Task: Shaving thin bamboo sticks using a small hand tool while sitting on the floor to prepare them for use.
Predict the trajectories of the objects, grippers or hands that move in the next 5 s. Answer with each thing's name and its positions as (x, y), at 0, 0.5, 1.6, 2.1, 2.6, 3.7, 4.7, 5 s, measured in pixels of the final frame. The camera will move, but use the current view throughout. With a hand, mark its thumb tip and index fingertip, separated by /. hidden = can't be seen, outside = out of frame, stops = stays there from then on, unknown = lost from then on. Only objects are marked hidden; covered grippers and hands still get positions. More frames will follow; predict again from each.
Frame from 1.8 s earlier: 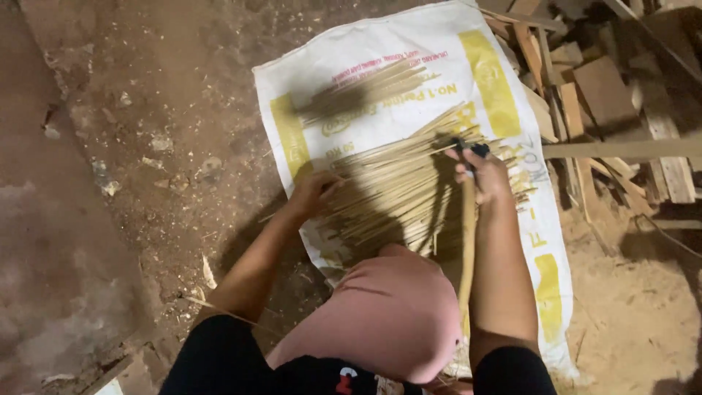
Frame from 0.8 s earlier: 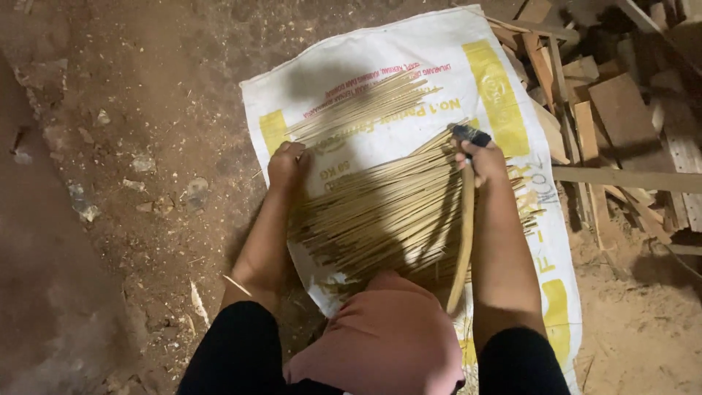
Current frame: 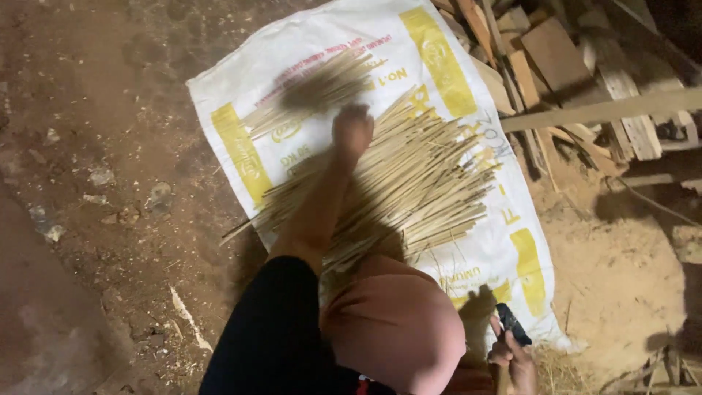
knife with long wooden handle: (503, 368) outside outside outside outside outside outside outside
thin bamboo stick: hidden (344, 148) outside outside outside outside outside outside
left hand: (368, 117)/(365, 109) (382, 127)/(379, 128) outside outside outside outside outside outside
right hand: (510, 337)/(495, 322) (507, 375)/(489, 358) outside outside outside outside outside outside

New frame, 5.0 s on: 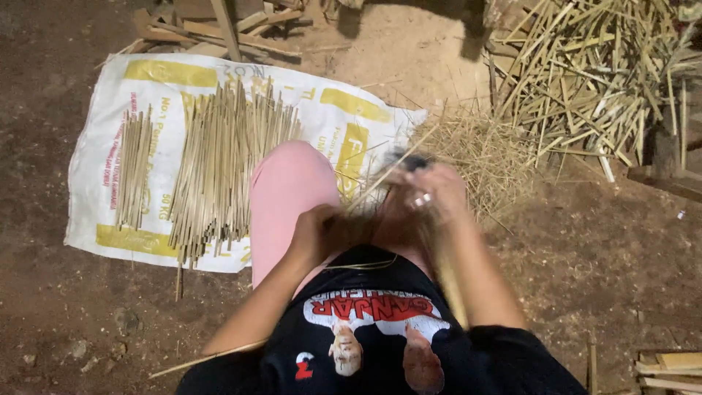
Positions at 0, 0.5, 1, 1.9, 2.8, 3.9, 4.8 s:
knife with long wooden handle: (439, 241) (488, 214) (481, 218) (441, 225) (421, 231) (415, 246) (447, 218)
thin bamboo stick: (386, 173) (386, 173) (394, 178) (387, 180) (377, 165) (350, 192) (359, 176)
left hand: (345, 215)/(344, 221) (338, 221)/(344, 215) (337, 221)/(342, 216) (343, 224)/(333, 232) (337, 212)/(328, 227) (335, 208)/(329, 217) (306, 205)/(305, 212)
right hand: (400, 176)/(400, 178) (477, 133)/(489, 129) (468, 129)/(471, 133) (420, 165)/(419, 160) (390, 168)/(393, 169) (375, 180)/(388, 185) (427, 149)/(429, 152)

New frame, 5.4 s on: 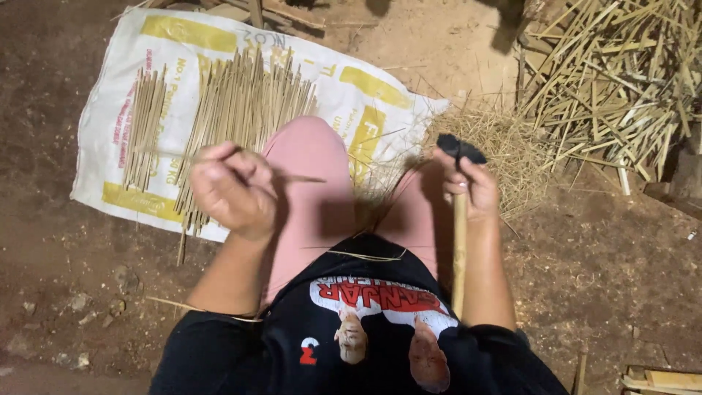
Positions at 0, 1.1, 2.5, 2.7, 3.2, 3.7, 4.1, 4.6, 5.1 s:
knife with long wooden handle: (460, 230) (454, 248) (485, 240) (421, 261) (417, 264) (416, 262) (493, 238) (482, 233) (479, 234)
thin bamboo stick: (236, 167) (410, 177) (405, 187) (372, 208) (369, 213) (369, 213) (400, 187) stops
left hand: (222, 165)/(242, 159) (354, 200)/(354, 198) (359, 218)/(358, 221) (366, 215)/(372, 214) (367, 217)/(373, 217) (368, 214)/(366, 224) (362, 218)/(368, 221) (364, 222)/(367, 228) (364, 221)/(366, 233)
right hand: (462, 161)/(455, 162) (440, 173)/(437, 190) (478, 155)/(490, 159) (401, 198)/(408, 197) (397, 201)/(402, 202) (393, 200)/(395, 200) (485, 140)/(488, 145) (471, 141)/(476, 144) (464, 146)/(464, 147)

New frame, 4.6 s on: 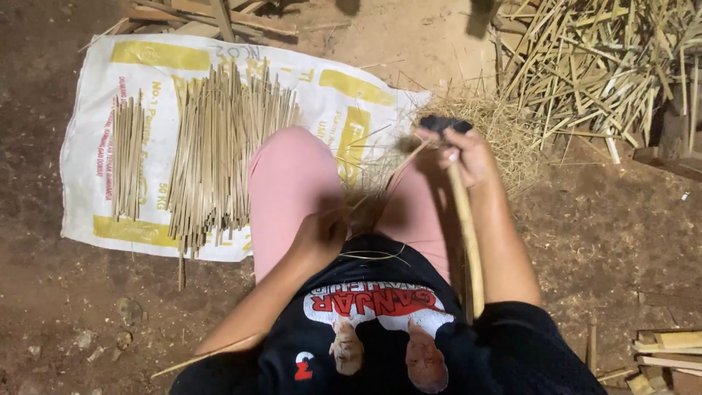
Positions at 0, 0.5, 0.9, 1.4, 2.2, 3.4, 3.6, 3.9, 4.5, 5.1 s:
knife with long wooden handle: (465, 217) (462, 219) (438, 237) (427, 249) (398, 244) (413, 231) (395, 243) (455, 224) (438, 223) (454, 230)
thin bamboo stick: (381, 184) (383, 183) (379, 185) (371, 188) (339, 199) (286, 234) (288, 232) (312, 204) (431, 141) (409, 164)
left hand: (347, 218)/(351, 225) (347, 217)/(351, 229) (345, 220)/(351, 223) (335, 224)/(345, 226) (348, 199)/(337, 215) (344, 196)/(333, 211) (344, 198)/(331, 208) (312, 187)/(306, 192) (364, 211)/(360, 193) (325, 224)/(329, 225)
right hand: (445, 128)/(449, 130) (439, 134)/(440, 135) (401, 168)/(414, 173) (384, 181)/(389, 190) (354, 188)/(372, 199) (380, 167)/(397, 174) (350, 180)/(365, 183) (450, 133)/(430, 131) (423, 144)/(418, 149) (428, 153)/(437, 162)

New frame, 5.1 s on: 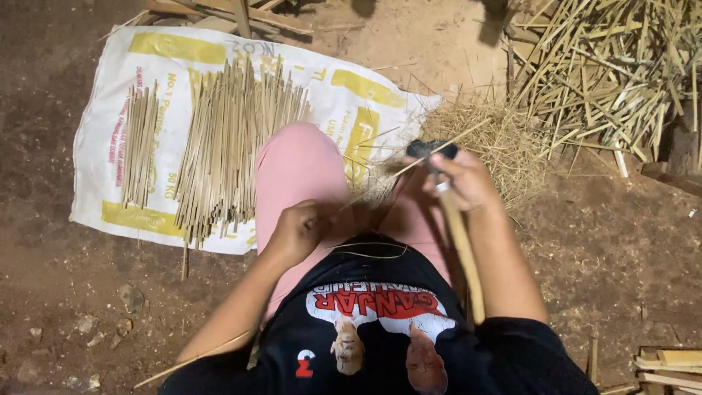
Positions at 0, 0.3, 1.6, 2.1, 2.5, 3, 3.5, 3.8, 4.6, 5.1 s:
knife with long wooden handle: (457, 230) (445, 230) (447, 226) (499, 211) (450, 215) (395, 182) (262, 179) (228, 166) (329, 176) (391, 184)
thin bamboo stick: (415, 163) (388, 169) (360, 184) (348, 182) (350, 180) (275, 180) (169, 187) (139, 196) (115, 192) hidden
left hand: (329, 221)/(333, 222) (337, 210)/(337, 215) (309, 219)/(309, 224) (290, 225)/(297, 222) (292, 222)/(295, 224) (223, 256)/(227, 248) (155, 264)/(159, 263) (131, 241)/(134, 246) (117, 238)/(115, 243) (157, 111)/(156, 120)
right hand: (434, 153)/(443, 162) (419, 151)/(426, 160) (417, 157)/(417, 152) (513, 122)/(507, 120) (440, 139)/(434, 136) (352, 100)/(349, 95) (183, 136)/(185, 136) (166, 132)/(168, 131) (289, 135)/(289, 137) (380, 168)/(373, 168)

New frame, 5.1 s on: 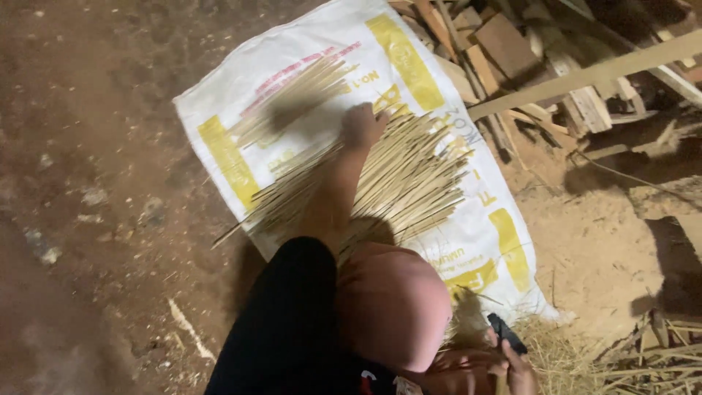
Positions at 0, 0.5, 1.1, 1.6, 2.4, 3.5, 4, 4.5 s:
knife with long wooden handle: (501, 368) (496, 379) outside outside outside outside outside outside
thin bamboo stick: hidden (346, 120) (337, 208) (371, 217) outside outside outside outside
left hand: (382, 113)/(369, 115) (391, 91)/(387, 85) (367, 210)/(358, 209) (370, 228)/(367, 220) outside outside outside outside
right hand: (506, 344)/(492, 330) (506, 356)/(499, 350) (507, 366)/(496, 351) outside outside outside outside outside

